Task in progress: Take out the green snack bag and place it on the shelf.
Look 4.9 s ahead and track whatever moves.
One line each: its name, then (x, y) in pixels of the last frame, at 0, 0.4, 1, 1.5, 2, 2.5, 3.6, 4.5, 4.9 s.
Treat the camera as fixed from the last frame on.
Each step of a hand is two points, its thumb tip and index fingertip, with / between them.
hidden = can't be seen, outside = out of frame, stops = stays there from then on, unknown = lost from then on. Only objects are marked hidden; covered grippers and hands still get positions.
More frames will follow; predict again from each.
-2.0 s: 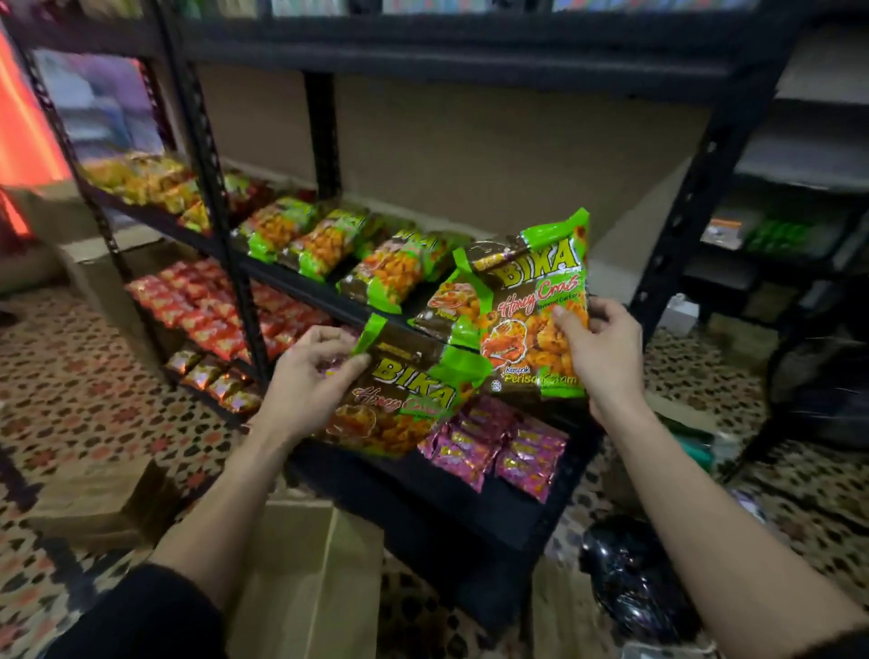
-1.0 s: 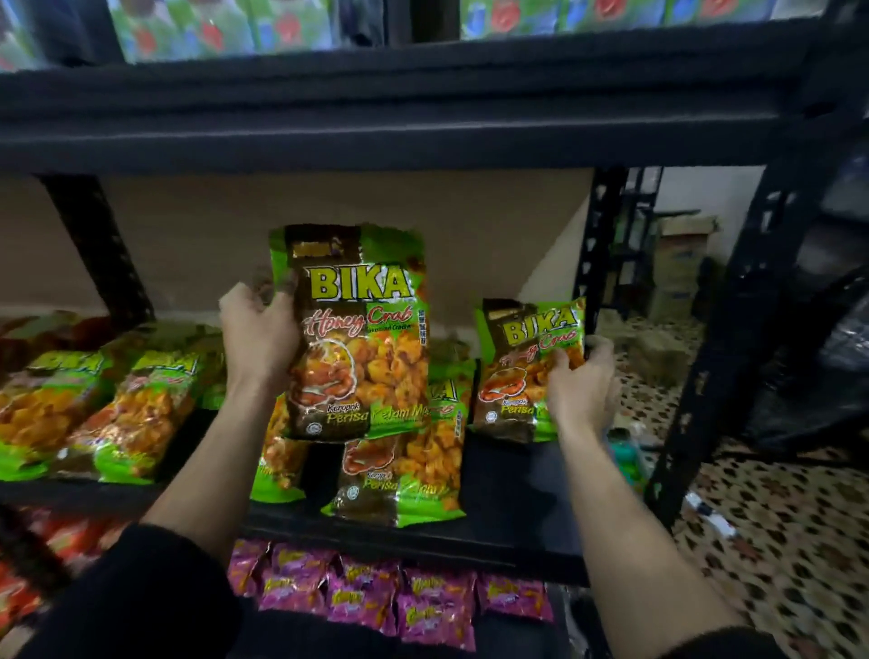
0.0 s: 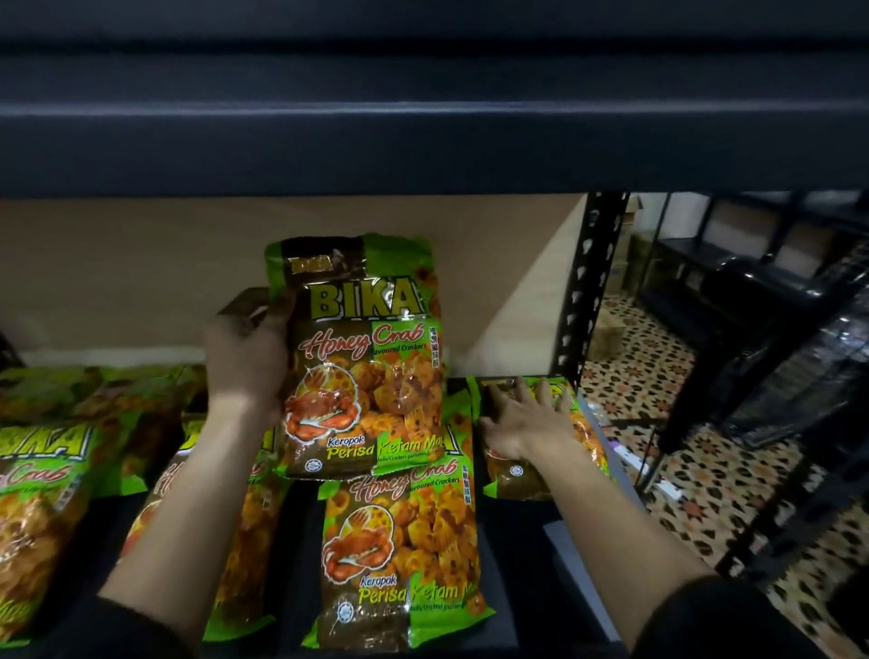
green BIKA snack bag: (361, 360) (352, 355) (438, 378) (559, 481) (566, 519) (569, 520) (611, 536) hidden hidden
left hand: (289, 289)/(299, 294) (282, 291)/(291, 293) (368, 312)/(375, 323) (458, 416)/(440, 385) (461, 505)/(426, 429) (442, 521)/(418, 440) outside/(342, 642) unknown
right hand: (476, 415)/(493, 377) (466, 417)/(487, 375) (520, 330)/(504, 355) (592, 440)/(622, 425) (506, 471)/(536, 420) (503, 495)/(534, 442) (470, 558)/(478, 495) outside outside

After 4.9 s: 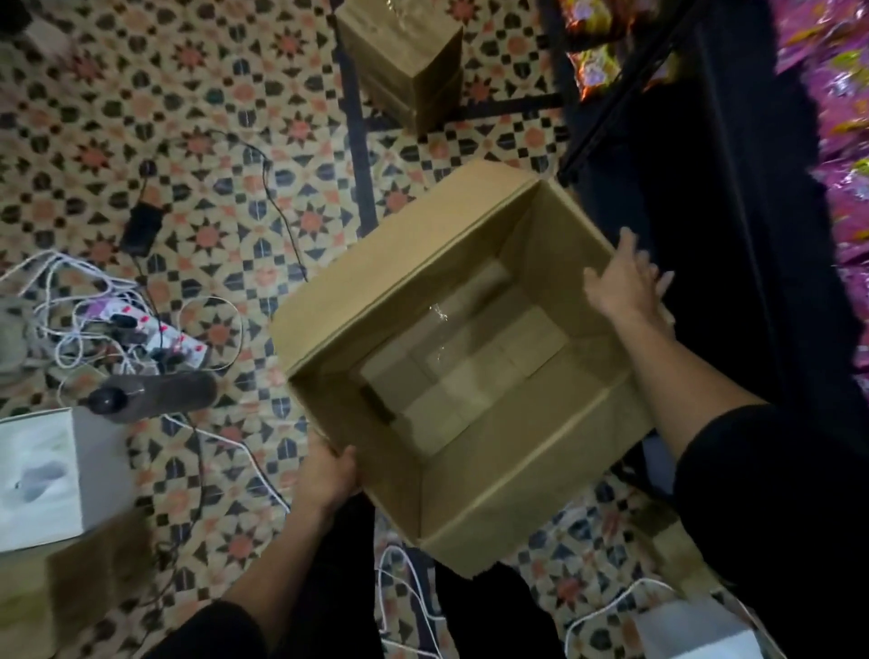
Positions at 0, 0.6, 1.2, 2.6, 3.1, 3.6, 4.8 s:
open empty cardboard box: (464, 364) (272, 266) outside outside outside outside outside
left hand: (353, 447)/(343, 437) (82, 259)/(90, 258) outside outside outside outside outside
right hand: (590, 274)/(625, 237) (506, 224)/(515, 222) outside outside outside outside outside

